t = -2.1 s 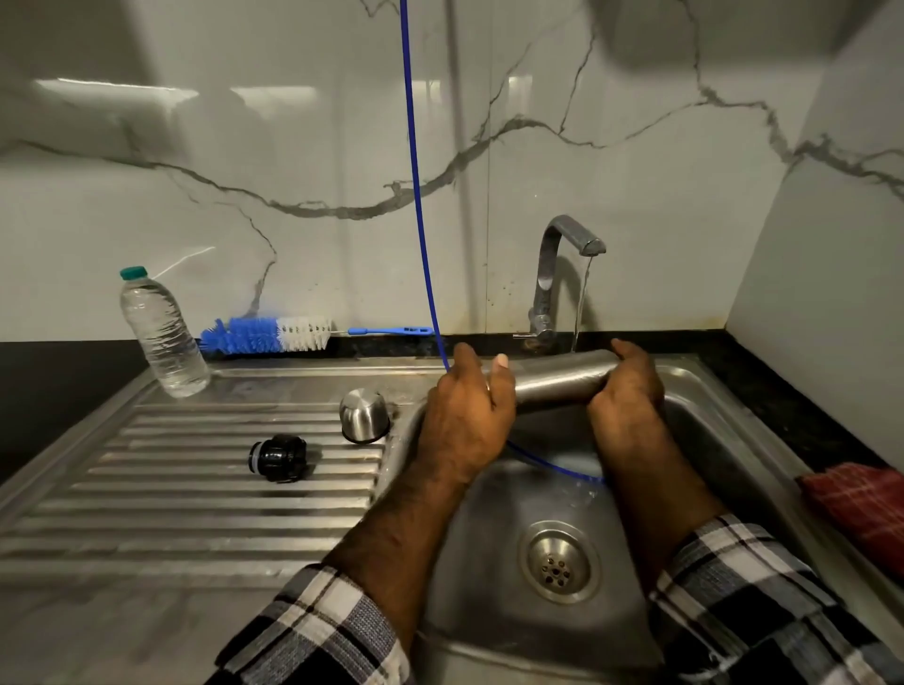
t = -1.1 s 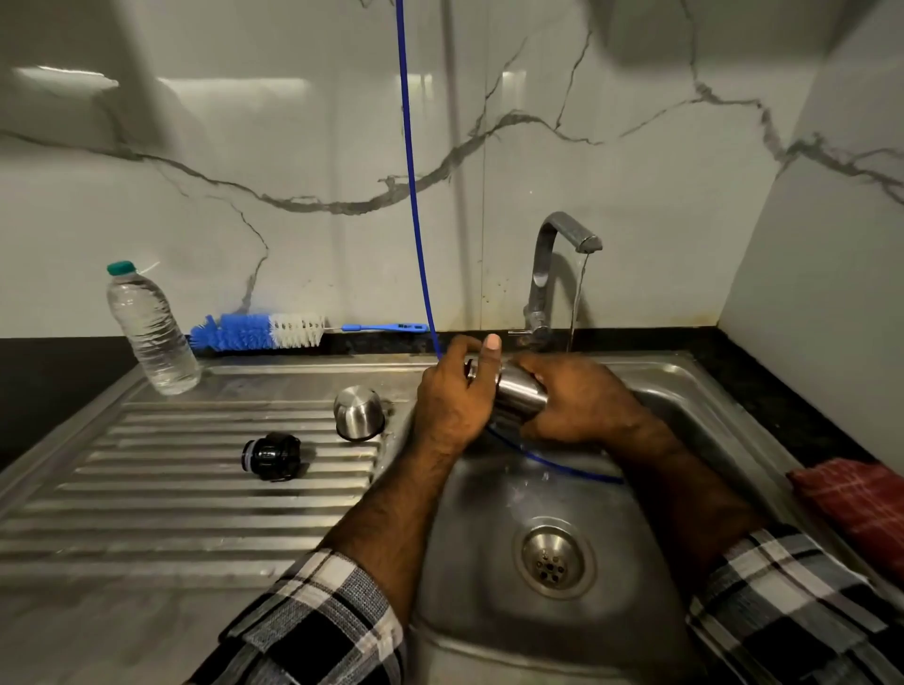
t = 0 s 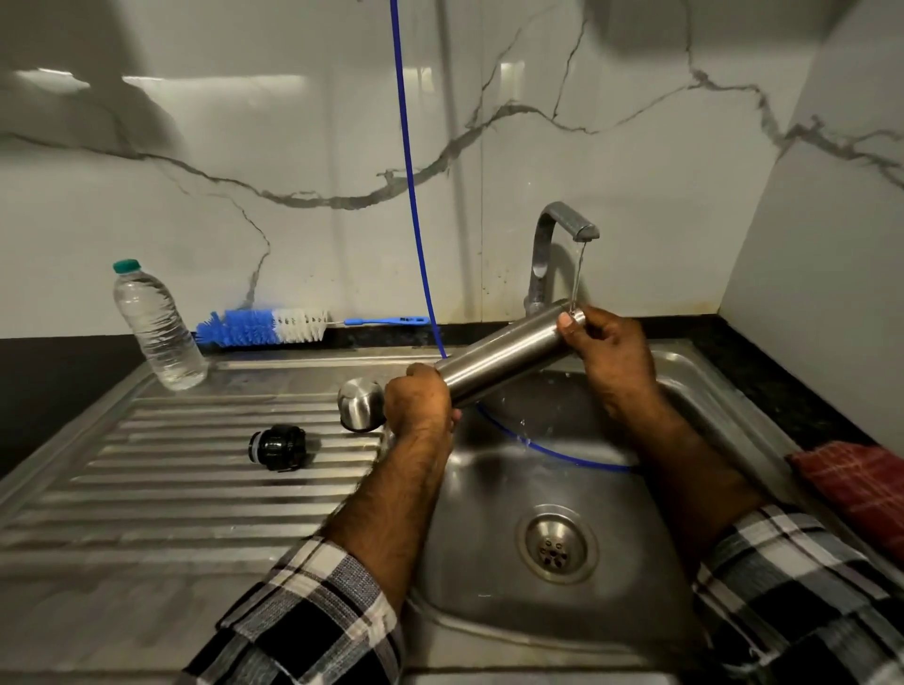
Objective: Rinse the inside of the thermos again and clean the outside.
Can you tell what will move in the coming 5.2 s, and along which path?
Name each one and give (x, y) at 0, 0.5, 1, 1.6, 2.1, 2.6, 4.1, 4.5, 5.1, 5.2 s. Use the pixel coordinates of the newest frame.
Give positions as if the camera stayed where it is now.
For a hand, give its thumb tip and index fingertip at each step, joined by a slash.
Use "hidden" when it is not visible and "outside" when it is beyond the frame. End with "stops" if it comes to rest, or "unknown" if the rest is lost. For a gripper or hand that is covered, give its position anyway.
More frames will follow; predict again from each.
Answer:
stainless steel thermos body: (506, 354) (528, 349) (544, 354) (544, 351) (522, 376) (551, 406) (552, 366) (541, 370) (520, 378) (538, 374)
left hand: (413, 368)/(427, 386) (440, 371)/(458, 380) (463, 332)/(466, 366) (428, 321)/(445, 348) (442, 327)/(449, 349) (484, 327)/(484, 349) (479, 384)/(494, 404) (461, 336)/(462, 361) (442, 349)/(442, 365) (439, 353)/(441, 370)
right hand: (560, 317)/(560, 308) (595, 293)/(587, 290) (563, 310)/(602, 320) (600, 309)/(587, 323) (519, 337)/(531, 363) (519, 342)/(513, 375) (559, 317)/(573, 340) (581, 326)/(597, 345) (519, 339)/(527, 365) (499, 341)/(504, 360)

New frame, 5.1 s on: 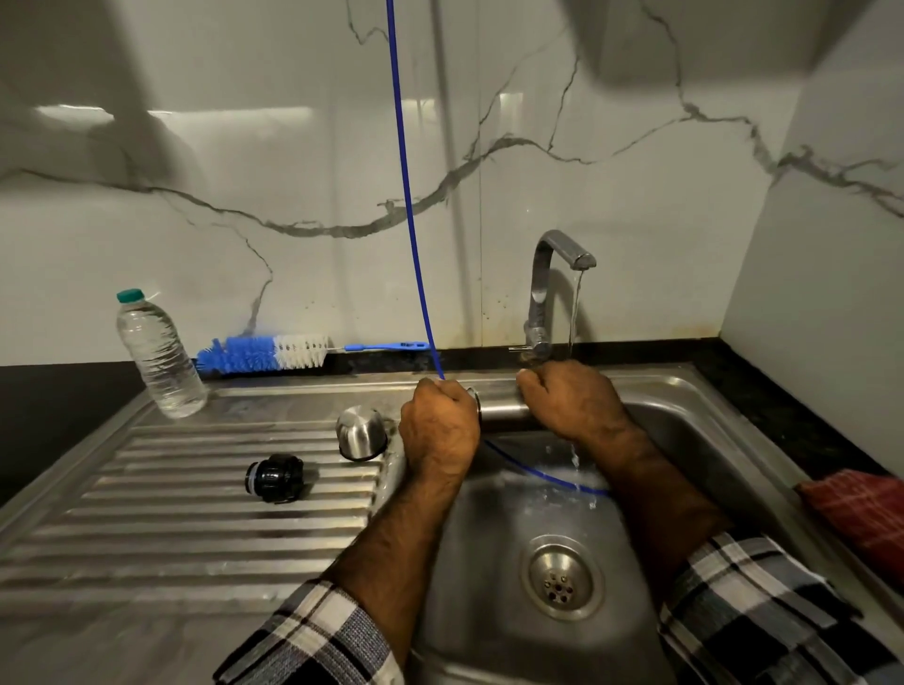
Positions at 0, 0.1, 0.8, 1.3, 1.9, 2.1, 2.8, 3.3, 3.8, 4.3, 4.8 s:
stainless steel thermos body: (520, 405) (538, 401) (556, 389) (553, 387) (546, 403) (555, 414) (552, 410) (540, 397) (537, 384) (491, 431) (496, 425)
left hand: (441, 377)/(441, 392) (438, 380)/(440, 397) (479, 422)/(507, 432) (525, 389)/(513, 398) (567, 447)/(548, 411) (581, 458)/(555, 420) (562, 451)/(530, 399) (541, 437)/(510, 385) (542, 425)/(508, 371) (503, 477)/(464, 418) (504, 476)/(465, 415)
right hand: (518, 366)/(527, 392) (498, 369)/(503, 387) (572, 329)/(580, 362) (532, 362)/(564, 343) (547, 353)/(551, 344) (548, 363)/(564, 342) (528, 392)/(559, 330) (518, 398)/(554, 315) (514, 381)/(549, 296) (472, 437)/(491, 340) (480, 430)/(500, 330)

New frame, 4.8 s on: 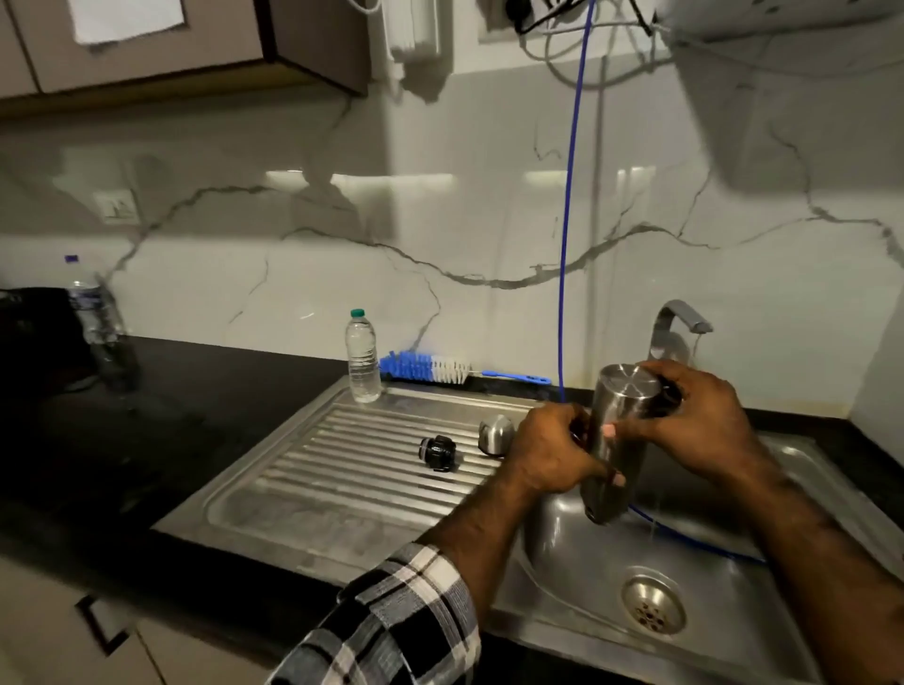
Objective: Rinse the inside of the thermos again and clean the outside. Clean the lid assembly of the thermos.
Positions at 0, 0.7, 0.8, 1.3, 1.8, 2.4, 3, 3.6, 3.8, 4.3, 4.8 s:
stainless steel thermos body: (617, 442) (371, 367) (348, 378) (333, 401) (331, 401) (341, 414) stops
black thermos stopper lid: (438, 452) (438, 452) (438, 452) (438, 452) (438, 452) (438, 452) (469, 409) (661, 423) (660, 431) (661, 437) (659, 439)
left hand: (621, 478)/(594, 430) (379, 394)/(355, 357) (354, 404)/(330, 369) (339, 423)/(316, 387) (332, 422)/(314, 384) (372, 442)/(352, 437) (421, 422)/(426, 414) (657, 442)/(647, 417) (649, 443)/(652, 423) (647, 444)/(654, 423) (649, 446)/(657, 418)
right hand: (610, 434)/(631, 369) (347, 341)/(375, 288) (324, 357)/(347, 302) (314, 385)/(331, 329) (317, 381)/(339, 327) (428, 400)/(427, 401) (464, 429)/(472, 398) (682, 413)/(676, 418) (677, 422)/(673, 427) (679, 417)/(672, 432) (681, 413)/(673, 434)

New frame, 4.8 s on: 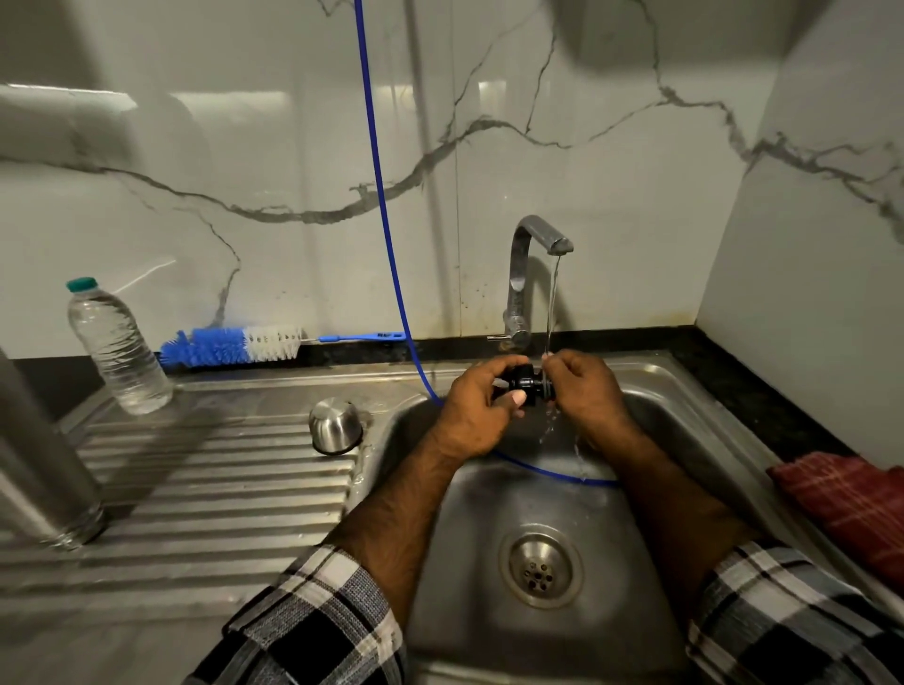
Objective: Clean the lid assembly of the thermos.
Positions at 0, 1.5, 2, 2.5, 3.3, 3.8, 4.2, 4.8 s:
black thermos stopper lid: (525, 384) (500, 383) (521, 377) (529, 379) (541, 386) (543, 384) (543, 383) (535, 378)
left hand: (516, 397)/(521, 361) (492, 367)/(502, 378) (500, 364)/(508, 373) (518, 386)/(512, 371) (529, 386)/(530, 385) (531, 388)/(524, 374) (522, 386)/(521, 370) (518, 368)/(524, 377)
right hand: (546, 350)/(539, 376) (521, 372)/(512, 367) (548, 371)/(538, 372) (552, 365)/(545, 361) (555, 383)/(555, 357) (556, 392)/(550, 362) (564, 371)/(557, 363) (550, 373)/(544, 351)

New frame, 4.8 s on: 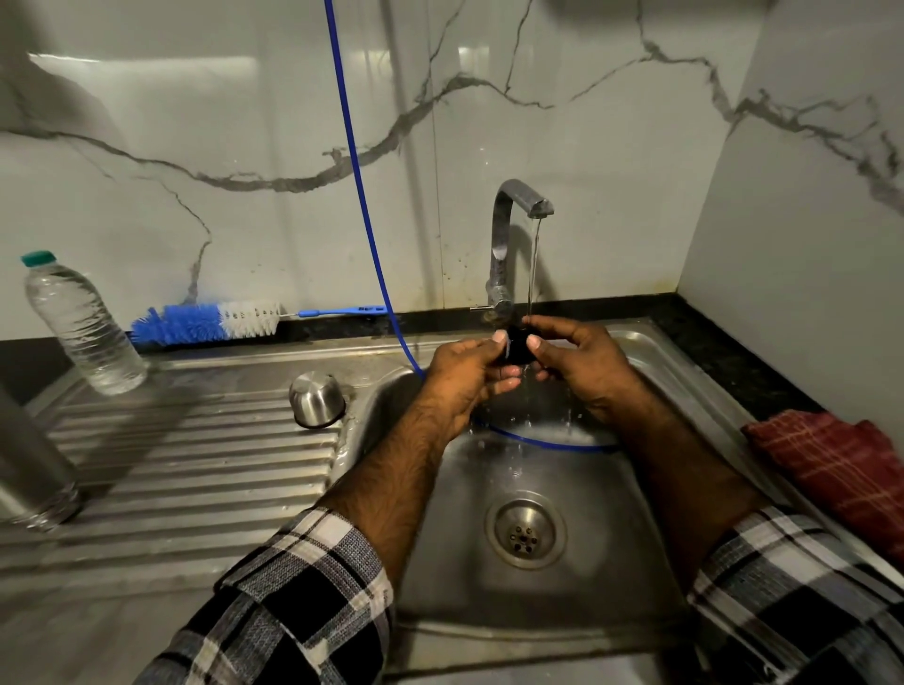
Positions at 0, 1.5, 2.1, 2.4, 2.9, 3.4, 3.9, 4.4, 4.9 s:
left hand: (501, 336)/(508, 345) (503, 340)/(504, 346) (501, 337)/(506, 346) (517, 354)/(516, 330) (523, 353)/(520, 329) (511, 376)/(500, 335) (518, 369)/(499, 332) (522, 376)/(504, 339) (517, 380)/(497, 341)
right hand: (533, 340)/(526, 319) (534, 308)/(518, 340) (520, 304)/(509, 327) (538, 320)/(519, 355) (543, 319)/(523, 352) (522, 334)/(515, 324) (508, 337)/(515, 324) (523, 345)/(524, 336) (509, 355)/(502, 324)

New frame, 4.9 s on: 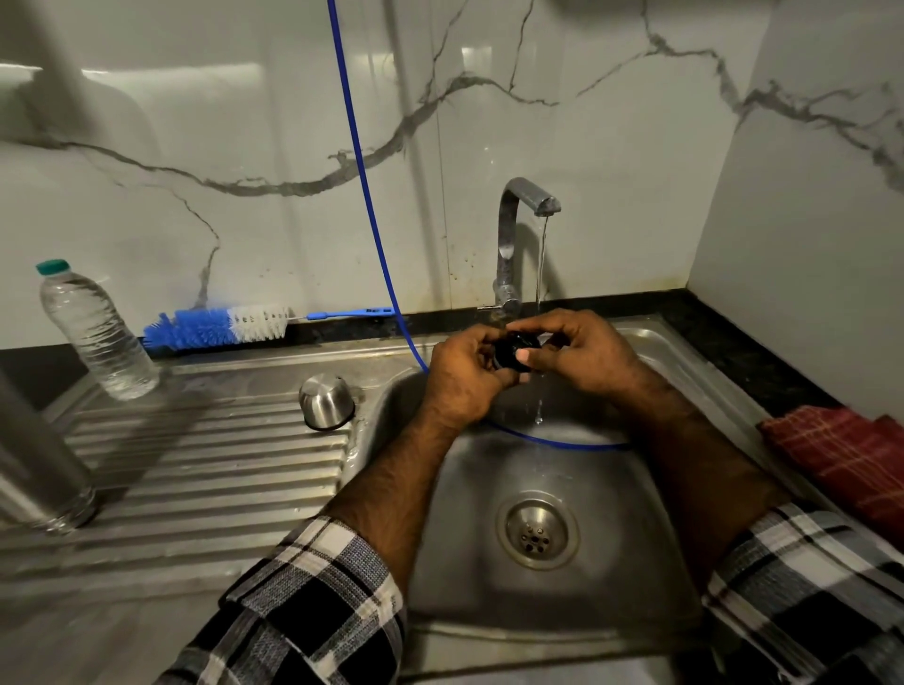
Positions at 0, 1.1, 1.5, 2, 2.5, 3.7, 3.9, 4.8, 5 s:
black thermos stopper lid: (516, 350) (511, 350) (525, 345) (536, 342) (539, 336) (542, 331) (543, 339) (551, 340) (552, 340)
left hand: (526, 379)/(506, 340) (518, 364)/(500, 335) (532, 364)/(506, 329) (532, 362)/(519, 332) (534, 355)/(520, 331) (482, 346)/(485, 333) (481, 344)/(481, 335) (523, 353)/(518, 333) (521, 354)/(519, 334)
right hand: (518, 354)/(510, 323) (526, 335)/(525, 327) (548, 330)/(538, 320) (544, 342)/(546, 312) (539, 349)/(542, 307) (531, 351)/(547, 307) (530, 354)/(548, 310) (553, 321)/(549, 333) (554, 321)/(550, 333)

